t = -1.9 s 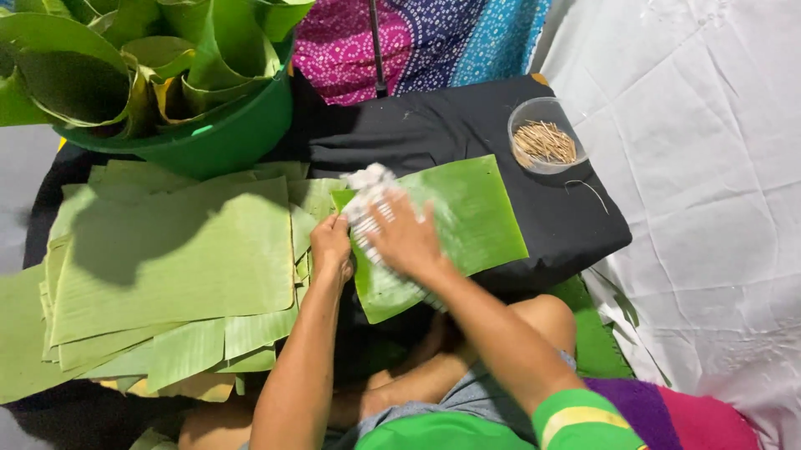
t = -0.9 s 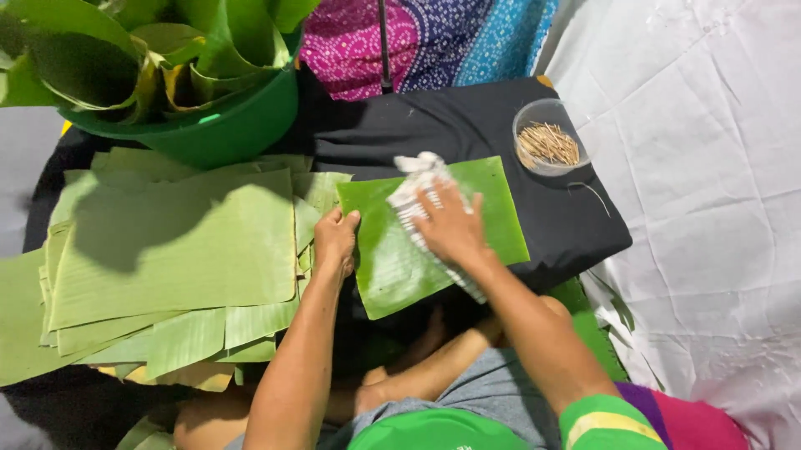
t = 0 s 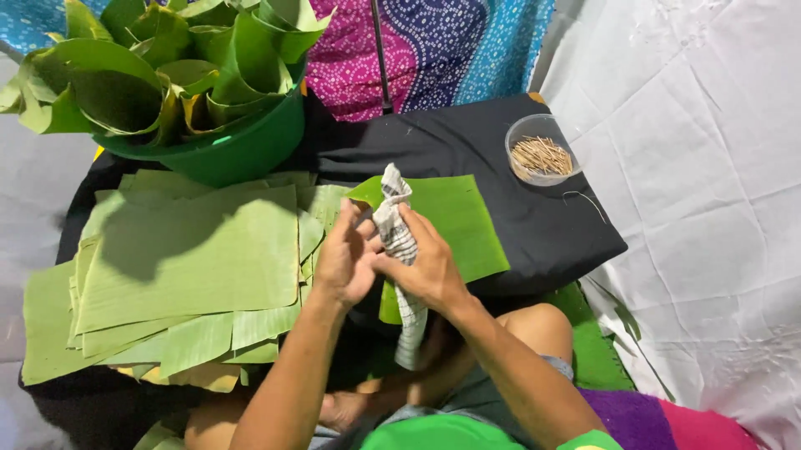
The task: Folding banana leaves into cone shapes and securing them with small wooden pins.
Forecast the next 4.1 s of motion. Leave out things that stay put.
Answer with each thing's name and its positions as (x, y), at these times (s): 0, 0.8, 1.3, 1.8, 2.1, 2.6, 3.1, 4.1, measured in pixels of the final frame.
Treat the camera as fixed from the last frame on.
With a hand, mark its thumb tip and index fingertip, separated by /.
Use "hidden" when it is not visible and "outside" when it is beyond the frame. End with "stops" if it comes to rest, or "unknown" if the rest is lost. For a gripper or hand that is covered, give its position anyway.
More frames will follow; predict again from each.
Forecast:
banana leaf piece: (436, 235) (416, 239) (434, 234) (408, 231) (370, 211) (416, 171) (413, 230) (403, 225)
white checkered cloth: (400, 250) (520, 215) (395, 221) (508, 215) (524, 231) (524, 231) (514, 204) (549, 216)
left hand: (345, 201)/(367, 206) (358, 253)/(327, 207) (363, 264)/(354, 232) (347, 254)/(340, 215) (339, 235)/(327, 188) (360, 229)/(321, 193) (369, 273)/(357, 241) (390, 242)/(367, 191)
right hand: (370, 265)/(400, 205) (524, 186)/(537, 180) (381, 243)/(379, 221) (500, 214)/(496, 195) (376, 312)/(371, 251) (475, 205)/(474, 189) (507, 248)/(520, 232) (406, 265)/(404, 230)

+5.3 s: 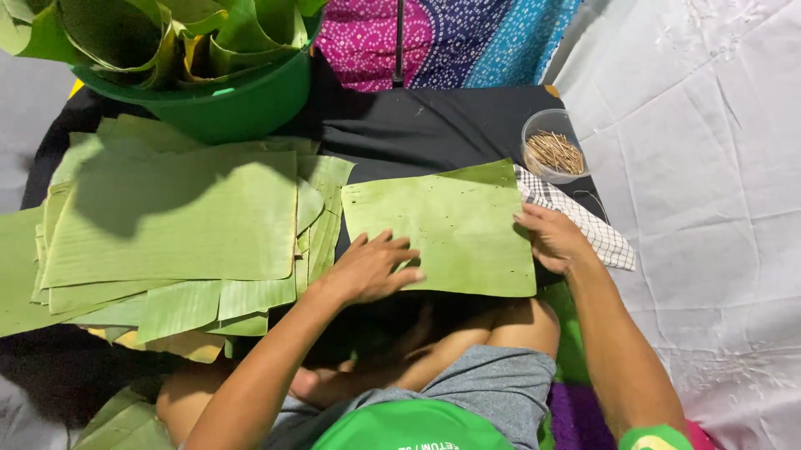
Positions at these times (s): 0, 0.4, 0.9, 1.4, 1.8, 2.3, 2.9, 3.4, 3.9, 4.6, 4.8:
banana leaf piece: (444, 231) (440, 236) (426, 235) (425, 236) (436, 235) (433, 239) (441, 246) (443, 251) (460, 244) (446, 204) (435, 210)
left hand: (424, 273)/(419, 257) (422, 226)/(425, 214) (413, 180)/(407, 172) (407, 198)/(443, 190) (411, 195)/(430, 187) (410, 207)/(418, 191) (413, 206)/(408, 206) (415, 233)/(418, 209) (397, 220)/(417, 202) (431, 245)/(409, 207) (441, 253)/(426, 215)
right hand: (514, 214)/(513, 203) (498, 235)/(492, 207) (476, 245)/(458, 222) (465, 250)/(451, 234) (514, 248)/(487, 214) (492, 228)/(486, 222) (502, 227)/(487, 222) (510, 238)/(492, 231) (522, 299)/(545, 273) (442, 255)/(458, 229) (419, 241)/(454, 209)

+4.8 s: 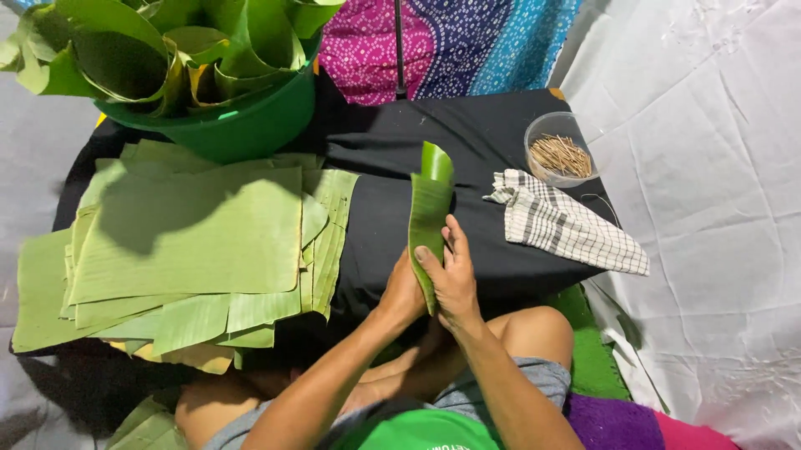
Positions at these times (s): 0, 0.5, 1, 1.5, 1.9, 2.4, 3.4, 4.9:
banana leaf piece: (431, 219) (420, 252) (414, 289) (404, 261) (381, 242) (358, 224) (370, 221) (389, 234)
left hand: (437, 261)/(422, 224) (399, 237)/(381, 182) (375, 226)/(377, 182) (379, 185)/(354, 130) (373, 214)/(367, 212) (382, 212)/(358, 207) (400, 222)/(382, 213) (429, 257)/(394, 230)
right hand: (415, 249)/(450, 217) (445, 280)/(436, 238) (423, 314)/(428, 242) (419, 300)/(417, 251) (415, 290)/(418, 240) (394, 323)/(409, 261) (406, 285)/(400, 244) (436, 283)/(437, 227)

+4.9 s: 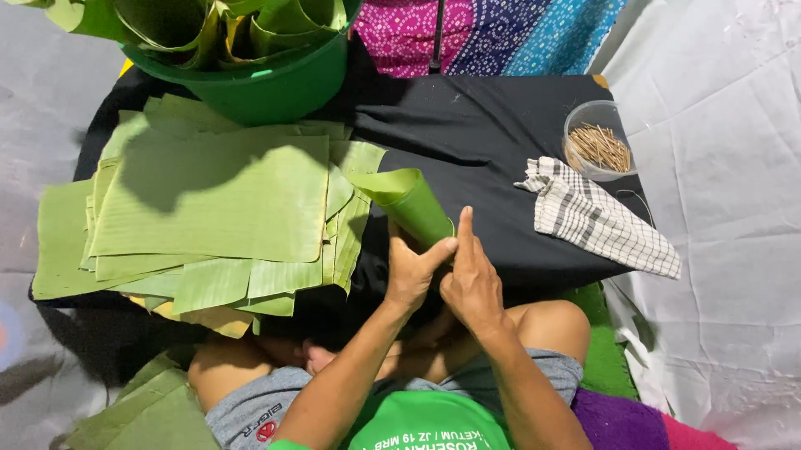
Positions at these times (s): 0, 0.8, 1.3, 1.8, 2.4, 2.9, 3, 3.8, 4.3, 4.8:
banana leaf piece: (419, 215) (431, 237) (426, 246) (427, 244) (446, 235) (483, 205) (487, 202) (492, 202) (459, 203) (424, 213)
small wooden pin: hidden hidden hidden hidden hidden hidden hidden hidden (478, 227) (446, 231)
left hand: (461, 242)/(425, 211) (417, 236)/(409, 164) (431, 245)/(420, 189) (433, 249)/(422, 187) (449, 247)/(435, 179) (487, 211)/(462, 157) (493, 207)/(470, 158) (496, 208)/(472, 166) (466, 216)/(451, 188) (444, 229)/(438, 210)
right hand: (461, 269)/(470, 212) (459, 258)/(452, 228) (447, 256)/(437, 230) (436, 268)/(444, 235) (463, 252)/(465, 228) (583, 160)/(580, 154) (579, 166)/(578, 157) (603, 154)/(600, 147) (484, 241)/(479, 241) (451, 242)/(450, 247)

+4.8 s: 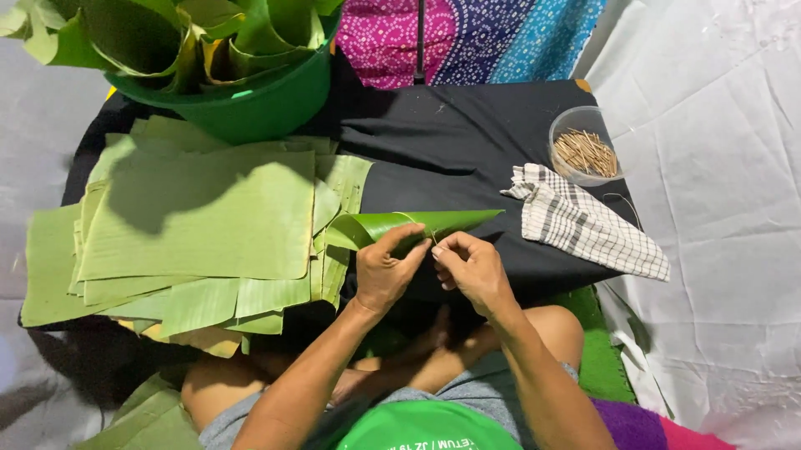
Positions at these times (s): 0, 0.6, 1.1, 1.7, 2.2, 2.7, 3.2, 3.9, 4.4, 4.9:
banana leaf piece: (408, 226) (388, 233) (395, 241) (413, 239) (415, 240) (411, 249) (436, 209) (427, 213) (455, 272) (433, 310)
small wooden pin: (433, 241) (426, 250) (423, 258) (425, 260) (423, 260) (422, 263) (453, 240) hidden hidden hidden
left hand: (429, 241)/(421, 223) (408, 251)/(407, 241) (412, 265)/(411, 261) (417, 260)/(404, 242) (419, 267)/(410, 253) (410, 268)/(408, 248) (365, 201)/(334, 156) (434, 282)/(427, 247) (417, 263)/(432, 234) (420, 276)/(425, 266)
right hand: (438, 252)/(438, 257) (433, 259)/(431, 262) (434, 259)/(428, 262) (432, 265)/(431, 256) (429, 265)/(432, 257) (434, 257)/(464, 238) (464, 274)/(471, 242) (442, 292)/(444, 256) (440, 295)/(448, 264) (427, 303)/(437, 263)

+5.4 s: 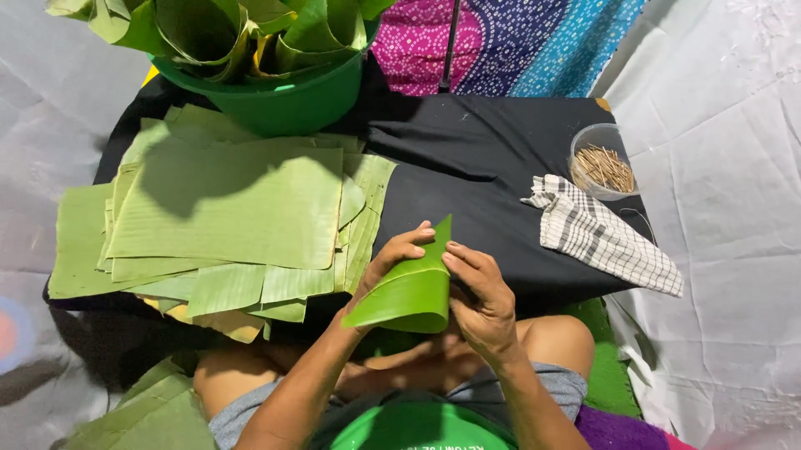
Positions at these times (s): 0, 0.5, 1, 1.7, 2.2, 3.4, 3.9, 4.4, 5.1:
banana leaf piece: (416, 288) (446, 243) (460, 236) (425, 203) outside (214, 30) (237, 39) (152, 25) (87, 7)
left hand: (422, 281)/(423, 254) (447, 268)/(432, 225) (432, 284)/(428, 222) (369, 259)/(355, 200) (207, 94)/outside (173, 131)/(154, 140) (211, 106)/(216, 116) (201, 94)/(197, 99) (169, 70)/(170, 79)
right hand: (437, 288)/(443, 257) (453, 270)/(453, 246) (449, 286)/(464, 239) (403, 257)/(410, 224) (214, 102)/(212, 37) (330, 106)/(340, 91) (345, 83)/(353, 78) (302, 103)/(310, 98) (340, 94)/(347, 87)

